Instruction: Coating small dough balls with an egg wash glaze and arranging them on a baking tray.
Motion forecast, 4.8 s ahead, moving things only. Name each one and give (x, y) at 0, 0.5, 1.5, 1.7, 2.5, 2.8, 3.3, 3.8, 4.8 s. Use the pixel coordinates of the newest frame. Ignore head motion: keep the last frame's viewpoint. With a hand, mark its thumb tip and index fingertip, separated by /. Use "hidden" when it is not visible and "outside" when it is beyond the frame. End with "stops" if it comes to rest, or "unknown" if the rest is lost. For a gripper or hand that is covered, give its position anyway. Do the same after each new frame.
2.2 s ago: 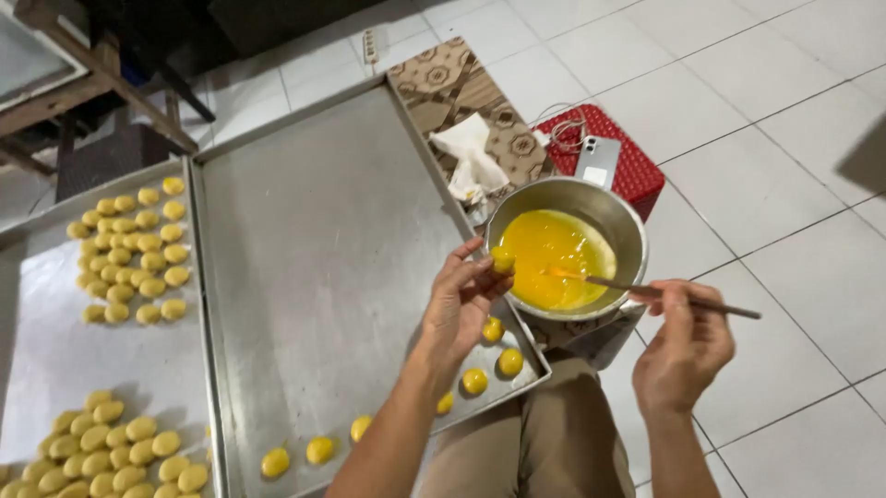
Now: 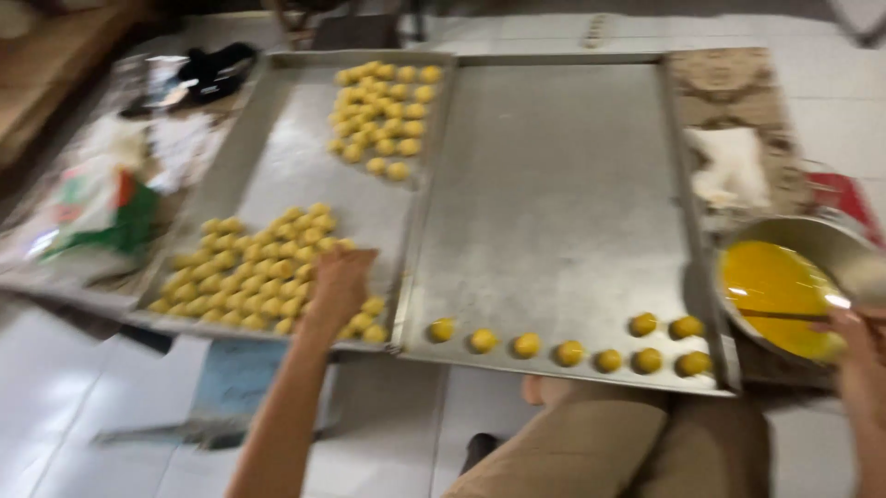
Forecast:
wooden-handled brush: (803, 318) (842, 309) (838, 303) (878, 324) outside outside outside outside (843, 339)
small yellow dough ball: hidden hidden (559, 248) (660, 260) (805, 292) (810, 292) (807, 290) (818, 289) (788, 277)
left hand: (357, 276)/(371, 253) (368, 274)/(378, 245) (555, 241)/(559, 235) (667, 256)/(665, 246) (814, 309)/(799, 276) (821, 311)/(804, 279) (805, 309)/(799, 280) (807, 292)/(798, 275) (793, 290)/(774, 252)
right hand: (865, 325)/(859, 319) (849, 314)/(846, 302) (845, 297)/(833, 294) (885, 313)/(875, 319) outside outside outside outside (850, 334)/(833, 332)

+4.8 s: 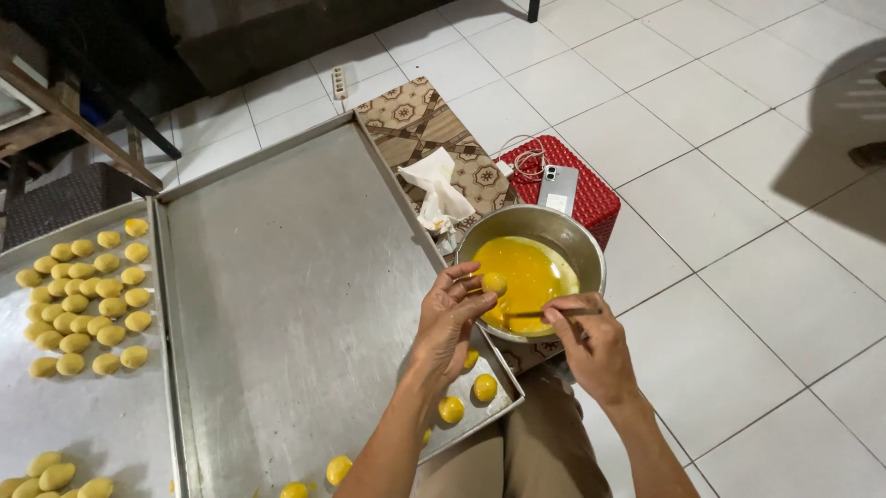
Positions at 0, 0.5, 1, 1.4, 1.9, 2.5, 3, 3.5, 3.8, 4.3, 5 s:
wooden-handled brush: (554, 314) (609, 301) (605, 302) (605, 301) (600, 301) (608, 302) (610, 303) (603, 302) (613, 306) (616, 307) (609, 300)
small yellow dough ball: (493, 284) (502, 287) (509, 287) (507, 290) (502, 290) (501, 292) (503, 288) (498, 285) (501, 281) (501, 283) (396, 400)
left hand: (498, 297)/(477, 264) (512, 302)/(487, 266) (520, 304)/(493, 266) (518, 306)/(492, 267) (513, 305)/(492, 269) (499, 297)/(497, 274) (493, 293)/(487, 269) (488, 289)/(487, 271) (487, 289)/(480, 271) (491, 289)/(481, 272) (389, 410)/(385, 366)
right hand: (554, 307)/(546, 311) (640, 296)/(622, 297) (634, 298)/(617, 299) (634, 297)/(617, 298) (630, 299)/(612, 299) (630, 300)/(621, 296) (635, 300)/(622, 295) (631, 303)/(619, 298) (637, 306)/(626, 300) (640, 305)/(629, 299) (619, 296)/(613, 296)

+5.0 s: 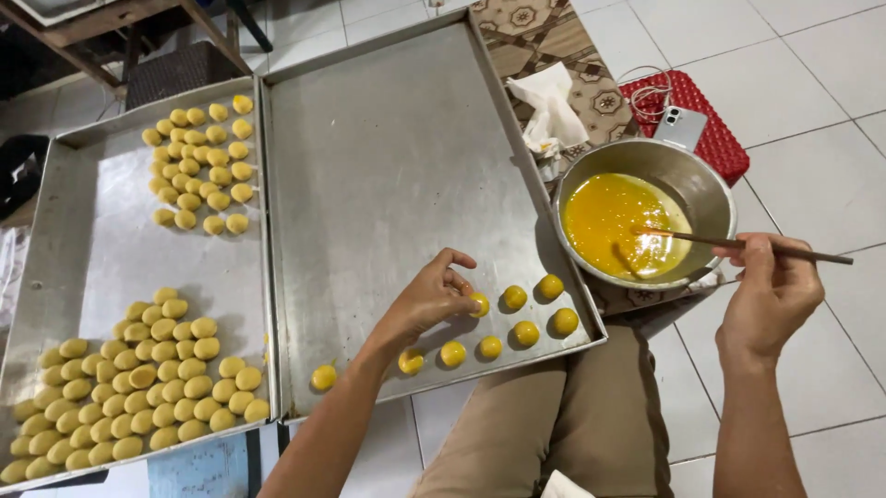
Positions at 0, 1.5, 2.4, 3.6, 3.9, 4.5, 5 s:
wooden-handled brush: (742, 245) (650, 234) (709, 236) (739, 244) (749, 245) (735, 245) (697, 238)
small yellow dough ball: hidden hidden (363, 245) (619, 229) (614, 229) (604, 230) (589, 223)
left hand: (476, 308)/(475, 269) (204, 333)/(222, 301) (367, 259)/(345, 221) (622, 251)/(621, 191) (617, 252)/(617, 192) (611, 250)/(592, 195) (597, 240)/(584, 204)
right hand: (756, 243)/(750, 241) (676, 226)/(676, 222) (724, 230)/(715, 230) (778, 238)/(755, 240) (790, 236)/(765, 238) (770, 240)/(749, 241) (709, 229)/(695, 233)

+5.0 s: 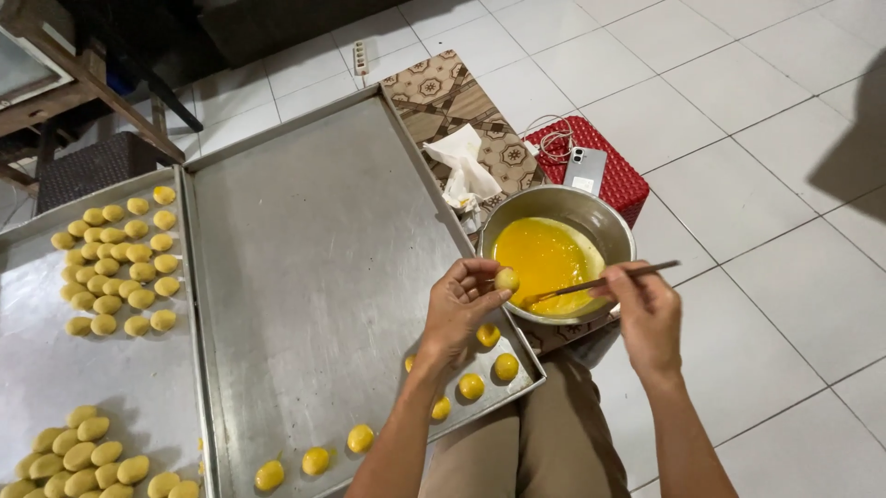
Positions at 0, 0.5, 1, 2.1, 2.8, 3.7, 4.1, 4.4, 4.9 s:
wooden-handled brush: (602, 282) (642, 280) (644, 278) (614, 276) (639, 279) (650, 274) (658, 281) (644, 284) (645, 272)
small yellow dough ball: (507, 281) (528, 284) (534, 283) (529, 280) (532, 280) stops
left hand: (516, 296)/(500, 263) (532, 296)/(522, 264) (531, 294)/(516, 254) (523, 288)/(507, 248) (526, 282)/(512, 251) (527, 281)/(514, 252) (527, 279)/(514, 253) (531, 280)/(516, 252) (542, 298)/(518, 250)
right hand: (610, 273)/(600, 278) (677, 273)/(659, 274) (674, 271)/(658, 273) (619, 272)/(606, 277) (676, 271)/(657, 275) (680, 265)/(661, 268) (683, 271)/(665, 275) (674, 275)/(656, 279) (669, 259)/(654, 264)

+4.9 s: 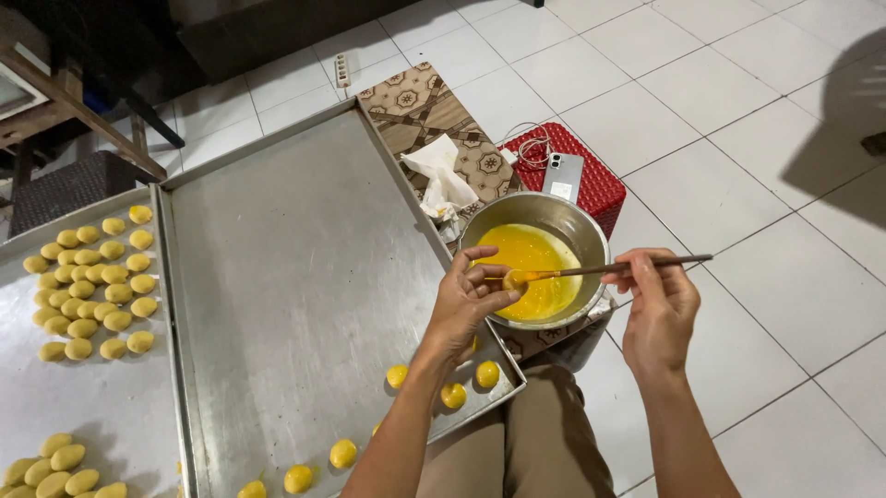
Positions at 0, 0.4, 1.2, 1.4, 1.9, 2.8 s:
small yellow dough ball: (515, 281) (513, 286) (508, 289) (510, 289) (509, 296) (372, 381)
left hand: (520, 298)/(495, 251) (520, 306)/(496, 251) (512, 304)/(488, 248) (512, 308)/(489, 250) (510, 316)/(495, 249) (360, 400)/(354, 348)

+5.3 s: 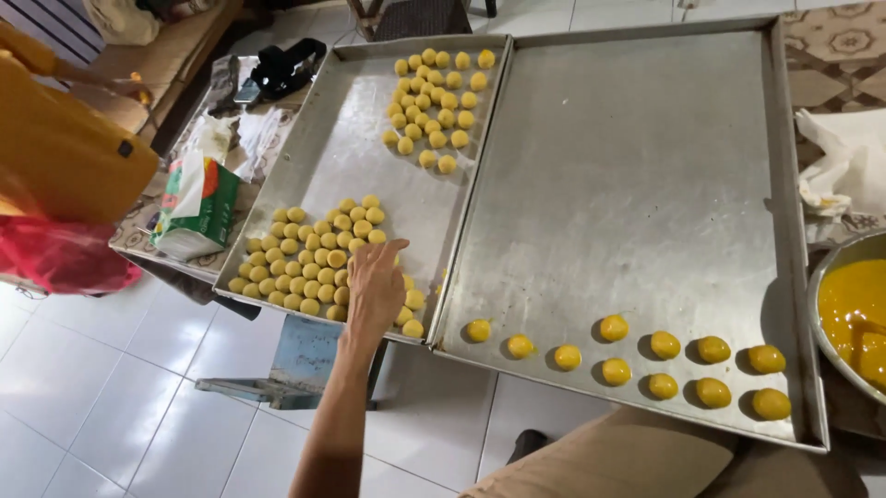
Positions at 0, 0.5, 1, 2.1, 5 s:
wooden-handled brush: hidden hidden outside outside (826, 463)
small yellow dough ball: hidden hidden (463, 232) (773, 313) hidden
left hand: (398, 271)/(408, 242) (393, 265)/(404, 250) (464, 246)/(467, 214) (771, 340)/(791, 292) unknown

